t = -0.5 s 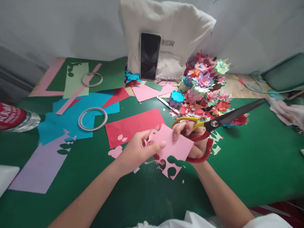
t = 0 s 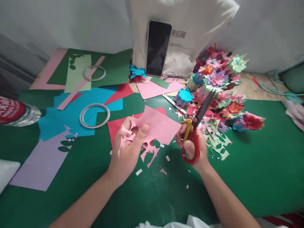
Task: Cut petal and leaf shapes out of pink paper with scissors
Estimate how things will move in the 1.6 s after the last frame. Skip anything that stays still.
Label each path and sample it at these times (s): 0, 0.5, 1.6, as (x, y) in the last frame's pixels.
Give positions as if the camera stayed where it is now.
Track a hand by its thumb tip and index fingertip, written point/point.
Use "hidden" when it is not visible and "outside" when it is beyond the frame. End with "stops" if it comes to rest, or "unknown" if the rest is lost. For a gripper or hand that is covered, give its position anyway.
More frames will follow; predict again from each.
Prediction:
scissors with red and yellow handles: (195, 125) (170, 156) (174, 157)
pink paper sheet with cut-out holes: (157, 137) (136, 123) (152, 131)
right hand: (185, 143)/(182, 135) (165, 186)/(157, 157) (178, 204)/(157, 170)

